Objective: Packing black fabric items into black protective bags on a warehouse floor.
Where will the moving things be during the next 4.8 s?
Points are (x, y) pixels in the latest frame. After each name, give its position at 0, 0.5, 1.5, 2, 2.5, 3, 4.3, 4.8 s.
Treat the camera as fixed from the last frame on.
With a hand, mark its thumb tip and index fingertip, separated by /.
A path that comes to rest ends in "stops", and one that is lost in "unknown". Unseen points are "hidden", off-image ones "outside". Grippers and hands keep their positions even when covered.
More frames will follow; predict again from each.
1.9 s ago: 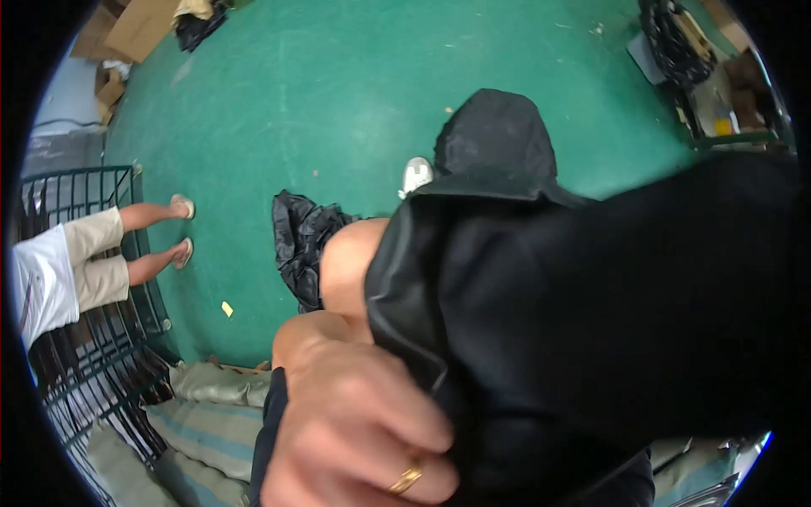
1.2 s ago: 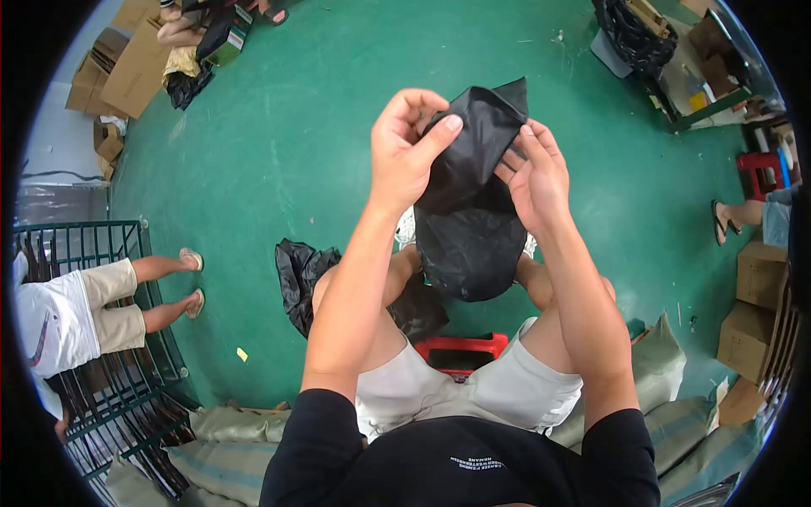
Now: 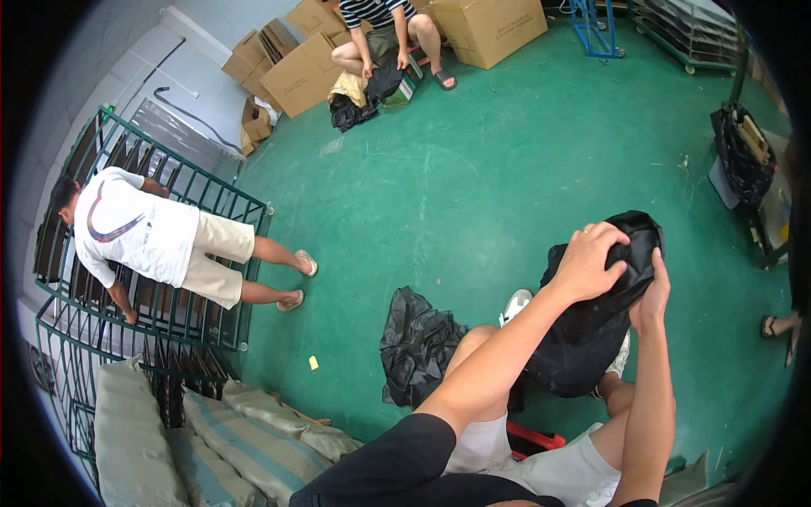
black fabric cover: (621, 276) (610, 281) (608, 274) (615, 268) (614, 283) (608, 297) (627, 275) (623, 277)
left hand: (619, 264)/(623, 239) (616, 251)/(613, 241) (603, 241)/(609, 232) (603, 247)/(608, 237) (613, 264)/(613, 258) (613, 263)/(611, 258) (610, 258)/(616, 222) (593, 216)/(603, 226)
right hand: (658, 248)/(638, 240) (620, 277)/(634, 240) (630, 280)/(621, 242) (613, 266)/(635, 233) (633, 269)/(644, 247) (630, 277)/(624, 262) (675, 269)/(656, 246) (693, 257)/(676, 244)

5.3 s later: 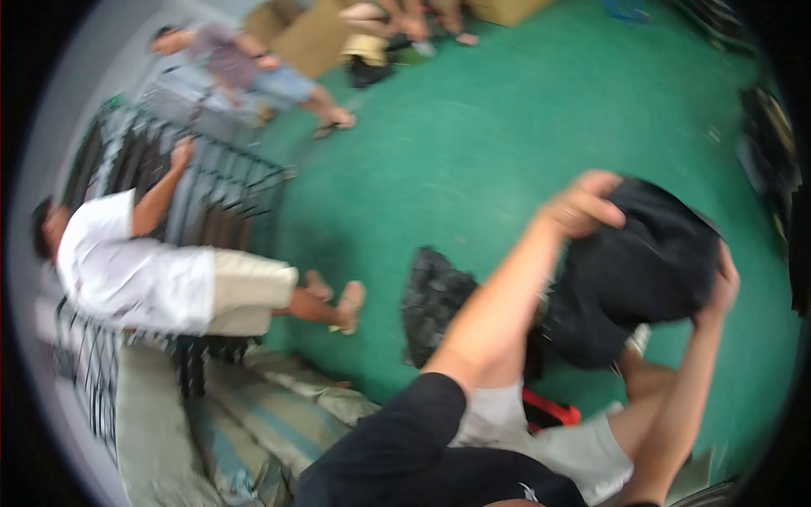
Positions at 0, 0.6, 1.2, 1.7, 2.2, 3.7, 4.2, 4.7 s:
black fabric cover: (646, 251) (631, 260) (612, 253) (629, 244) (628, 224) (657, 232) (651, 237) (658, 204)
left hand: (617, 221)/(638, 193) (621, 210)/(643, 209) (593, 156)/(608, 177) (598, 159)/(618, 170) (554, 144)/(579, 153) (606, 184)/(627, 170) (624, 204)/(629, 203) (626, 167)/(627, 161)
right hand: (717, 246)/(705, 229) (706, 253)/(691, 239) (652, 262)/(649, 241) (691, 244)/(685, 238) (695, 255)/(677, 248) (751, 245)/(716, 220) (744, 235)/(717, 216) (714, 210)/(701, 199)

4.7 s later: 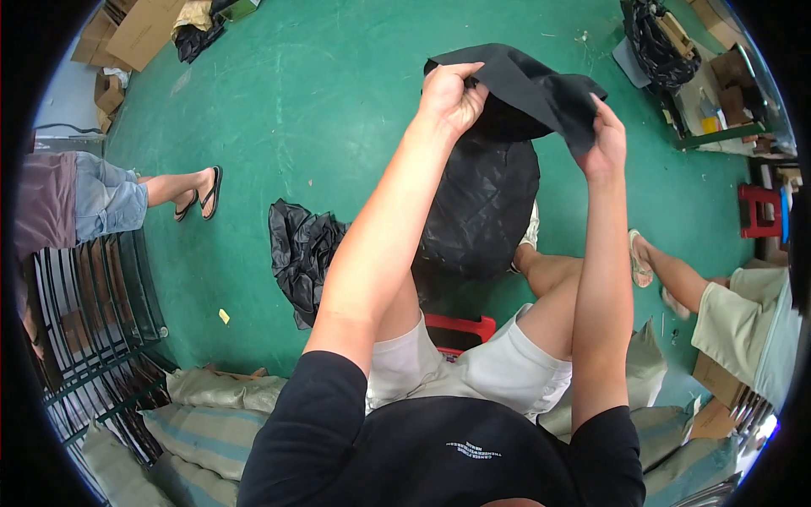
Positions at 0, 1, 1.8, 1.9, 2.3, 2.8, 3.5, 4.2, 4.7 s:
black fabric cover: (522, 95) (479, 185) (479, 191) (475, 190) (476, 188) (476, 183) (473, 215) stops
black fabric cover: hidden hidden hidden hidden hidden hidden hidden (333, 286) (285, 296)
left hand: (475, 61)/(475, 55) (436, 201)/(434, 203) (442, 213)/(437, 223) (444, 218)/(436, 230) (428, 223)/(421, 228) (461, 185)/(443, 154) (315, 131)/(316, 123) (355, 299)/(352, 298) (251, 286)/(259, 299)
right hand: (595, 96)/(576, 86) (526, 214)/(523, 215) (510, 230)/(512, 240) (504, 233)/(508, 242) (492, 248)/(494, 260) (485, 191)/(510, 171) (548, 199)/(551, 177) (480, 203)/(479, 176) (475, 200)/(473, 173)

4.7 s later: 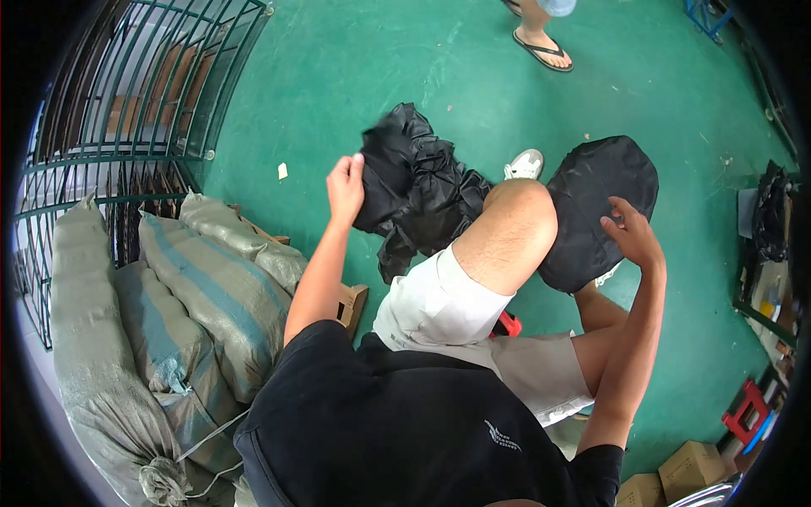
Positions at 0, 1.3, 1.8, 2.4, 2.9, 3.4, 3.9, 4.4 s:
black fabric cover: (387, 184) (688, 182) (686, 187) (686, 258) (680, 213) (656, 214) (653, 229) (655, 227)
left hand: (362, 154)/(358, 171) (693, 155)/(686, 154) (687, 153)/(687, 145) (693, 260)/(689, 231) (673, 205)/(690, 188) (659, 172)/(658, 174) (668, 151)/(652, 154) (664, 136)/(649, 144)
right hand: (606, 221)/(614, 200) (707, 208)/(703, 186) (706, 214)/(706, 210) (704, 237)/(710, 235) (690, 221)/(698, 226) (675, 210)/(675, 199) (689, 215)/(675, 217) (690, 281)/(683, 224)

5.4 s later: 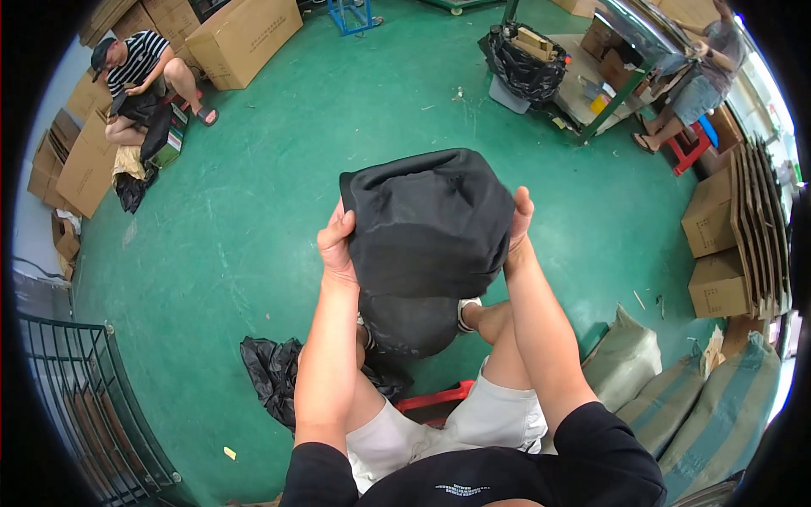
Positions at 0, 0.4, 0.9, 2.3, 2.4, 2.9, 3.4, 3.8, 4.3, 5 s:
black fabric cover: (427, 224) (404, 220) (402, 218) (398, 196) (395, 198) (392, 186) (390, 273) (408, 270) stops
left hand: (348, 212)/(370, 178) (321, 208)/(344, 177) (299, 192)/(330, 175) (352, 187)/(348, 175) (349, 185)/(346, 172) (345, 174)/(311, 170) (347, 272)/(339, 275) (370, 295)/(366, 298) (373, 314)/(369, 323) unknown
right hand: (524, 188)/(468, 176) (498, 184)/(468, 171) (491, 160)/(456, 169) (470, 168)/(487, 157) (474, 165)/(489, 150) (451, 157)/(464, 130) (436, 250)/(436, 257) (447, 277)/(460, 278) (454, 286)/(459, 298) (459, 280)/(471, 276)

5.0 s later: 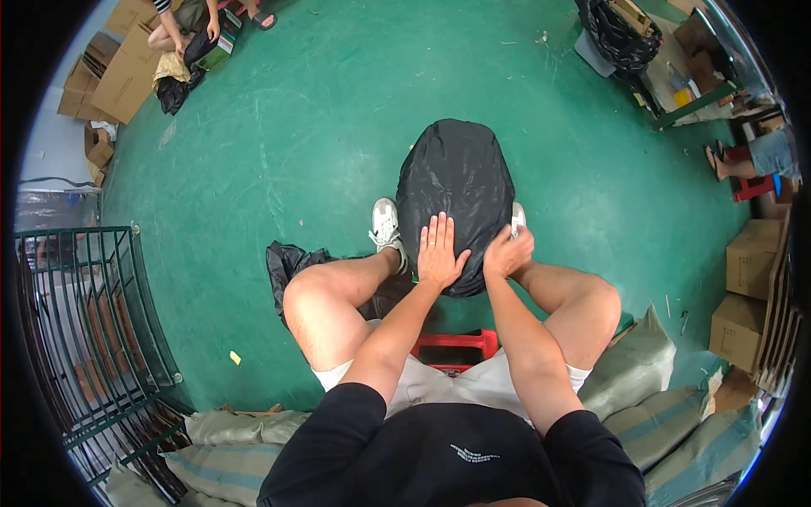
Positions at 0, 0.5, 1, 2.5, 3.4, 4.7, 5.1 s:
black fabric cover: (455, 203) (456, 202) (454, 243) stops
black fabric cover: hidden hidden hidden (323, 323) (502, 125) (474, 194) (443, 126)
right hand: (508, 227)/(521, 227) (463, 213)/(474, 185) (497, 217)/(494, 193) (463, 232)/(461, 203) (588, 116)/(530, 98) (492, 179)/(473, 156) (527, 132)/(538, 92)

